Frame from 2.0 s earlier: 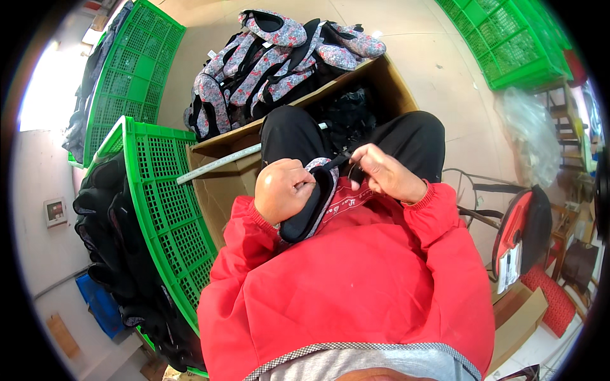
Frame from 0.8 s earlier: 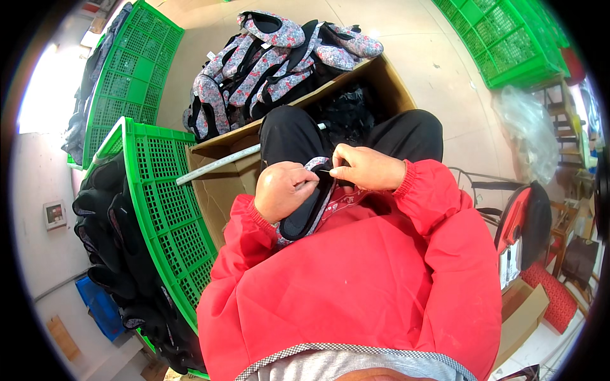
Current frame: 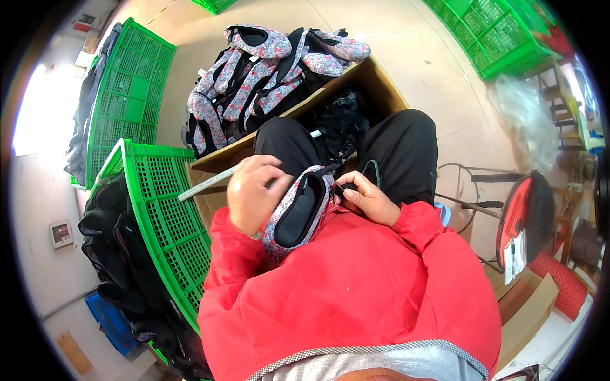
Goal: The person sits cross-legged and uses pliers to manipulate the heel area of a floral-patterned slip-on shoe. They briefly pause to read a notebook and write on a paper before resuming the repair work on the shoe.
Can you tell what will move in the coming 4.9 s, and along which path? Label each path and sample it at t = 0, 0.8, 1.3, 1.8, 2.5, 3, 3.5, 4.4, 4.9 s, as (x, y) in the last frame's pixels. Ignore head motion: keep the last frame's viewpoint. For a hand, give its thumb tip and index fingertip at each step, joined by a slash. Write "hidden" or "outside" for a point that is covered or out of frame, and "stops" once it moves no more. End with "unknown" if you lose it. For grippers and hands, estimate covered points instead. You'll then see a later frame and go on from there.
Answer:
floral slip-on shoe: (299, 211) (312, 209) (312, 208) (310, 208) (297, 214) (299, 212) (299, 213) (328, 204) (343, 161)
small black thread snips: (342, 189) (332, 187) (332, 187) (346, 157) (346, 142) (363, 155) (331, 175) hidden hidden
left hand: (280, 179)/(279, 175) (312, 183)/(312, 174) (312, 184)/(312, 174) (310, 186)/(303, 169) (321, 172)/(314, 173) (322, 159)/(323, 167) (326, 157)/(323, 162) (337, 156)/(339, 154) (345, 127)/(343, 128)
right hand: (346, 192)/(338, 186) (336, 195)/(336, 187) (336, 192)/(335, 187) (336, 165)/(337, 159) (329, 157)/(333, 138) (370, 147)/(360, 153) (336, 176)/(337, 182) (340, 163)/(335, 166) (337, 149)/(328, 149)

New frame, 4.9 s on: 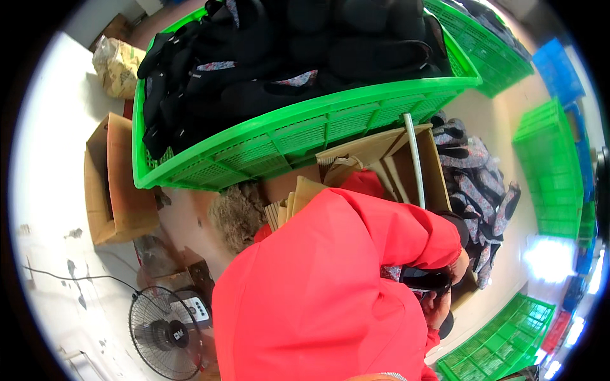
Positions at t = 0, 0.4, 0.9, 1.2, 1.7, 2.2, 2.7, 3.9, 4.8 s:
right hand: (451, 292)/(444, 280) (447, 295)/(442, 284) (437, 297)/(432, 288) (434, 294)/(430, 287) (438, 292)/(433, 288) stops

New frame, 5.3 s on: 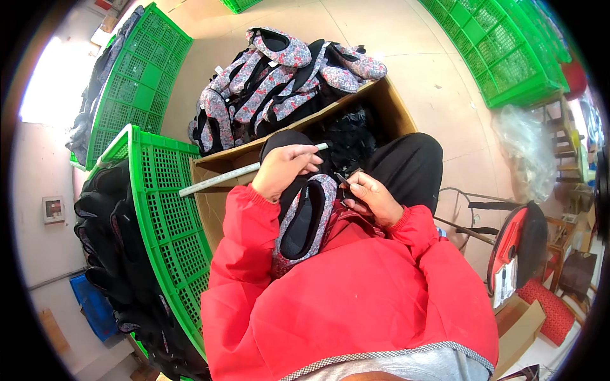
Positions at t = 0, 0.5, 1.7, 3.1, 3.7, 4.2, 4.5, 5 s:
floral slip-on shoe: (306, 219) (305, 220) (310, 197) (314, 218) (335, 219) (344, 223) (346, 224) (314, 193)
small black thread snips: (344, 181) (342, 181) (342, 142) (332, 176) (323, 170) (345, 171) (337, 171) (338, 172)
left hand: (311, 157)/(317, 150) (302, 186)/(298, 179) (297, 175)/(292, 174) (303, 207)/(314, 206) (327, 225)/(348, 211) (333, 228)/(359, 212) (334, 228)/(359, 208) (306, 167)/(295, 144)
right hand: (354, 184)/(345, 188) (334, 190)/(335, 178) (328, 193)/(326, 138) (323, 196)/(321, 190) (317, 197)/(311, 180) (345, 191)/(327, 181) (326, 192)/(321, 184) (326, 174)/(318, 170)

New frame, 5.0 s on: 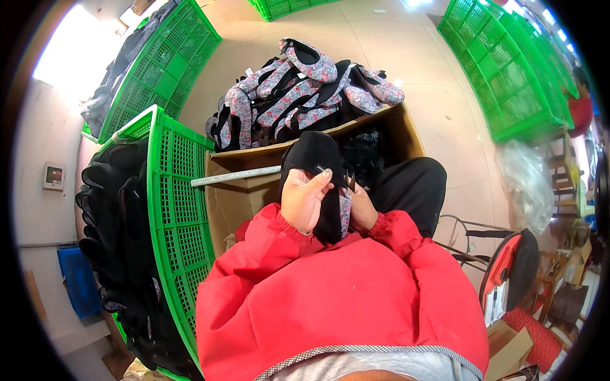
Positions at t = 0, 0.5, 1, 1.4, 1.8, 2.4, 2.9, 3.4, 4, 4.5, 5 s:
floral slip-on shoe: (328, 198) (324, 197) (322, 195) (325, 201) (323, 201) (315, 195) (321, 197) (314, 194) (295, 182) (295, 182) (288, 187)
left hand: (326, 171)/(319, 150) (315, 159)/(307, 152) (308, 166)/(308, 161) (323, 179)/(321, 171) (313, 162)/(311, 161) (290, 193)/(289, 183) (315, 201)/(307, 189) (292, 188)/(286, 191) (269, 177)/(267, 177) (283, 182)/(293, 180) (271, 182)/(280, 188)
right hand: (340, 183)/(332, 179) (342, 188)/(342, 185) (337, 191)/(344, 189) (336, 193)/(343, 190) (335, 193)/(343, 191) (335, 192)/(344, 191) (331, 197)/(337, 195) (333, 194)/(339, 195) (336, 190)/(330, 181) (338, 184)/(333, 180) (336, 191)/(332, 176)

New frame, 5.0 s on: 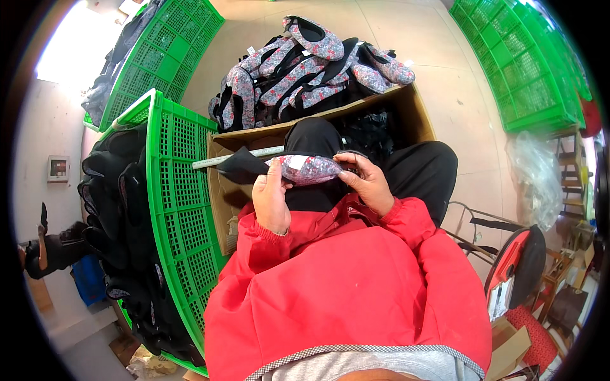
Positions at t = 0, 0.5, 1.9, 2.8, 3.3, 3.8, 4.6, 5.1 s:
floral slip-on shoe: (291, 169) (303, 176) (303, 182) (304, 183) (306, 182) (305, 182) (287, 162) (290, 157)
small black thread snips: (349, 167) (366, 158) (357, 163) (385, 148) (361, 175) (356, 174) (355, 158) (321, 160)
left hand: (273, 164)/(282, 169) (291, 168)/(294, 158) (317, 186)/(314, 182) (319, 188)/(316, 181) (320, 186)/(317, 176) (322, 185)/(319, 177) (266, 160)/(278, 148) (269, 157)/(284, 145)
right hand: (342, 174)/(338, 157) (348, 160)/(345, 167) (347, 169)/(348, 169) (375, 150)/(366, 150) (359, 182)/(354, 175) (354, 180)/(350, 174) (353, 164)/(349, 150) (316, 168)/(315, 152)

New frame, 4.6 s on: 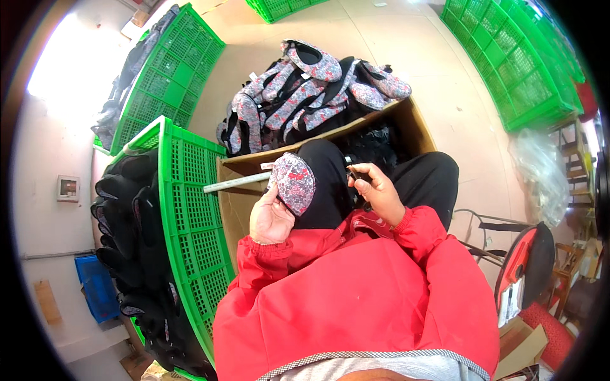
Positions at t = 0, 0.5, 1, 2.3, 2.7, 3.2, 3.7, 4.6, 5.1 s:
floral slip-on shoe: (293, 184) (295, 179) (300, 180) (335, 202) (333, 196) (331, 194) (331, 176) (321, 180) (317, 178)
small black thread snips: (356, 175) (324, 180) (342, 164) hidden hidden (342, 165) (350, 148) (344, 162) (347, 166)
left hand: (273, 183)/(283, 170) (276, 180)/(289, 168) (280, 181)/(285, 169) (323, 192)/(317, 196) (318, 189)/(319, 182) (317, 186)/(307, 178) (323, 189)/(314, 183) (313, 194)/(304, 195) (291, 185)/(291, 183)
right hand: (355, 181)/(350, 168) (320, 188)/(318, 172) (335, 171)/(337, 155) (335, 214)/(343, 204) (325, 195)/(334, 187) (326, 179)/(331, 175) (332, 156)/(335, 155) (327, 163)/(334, 164) (331, 171)/(333, 168)

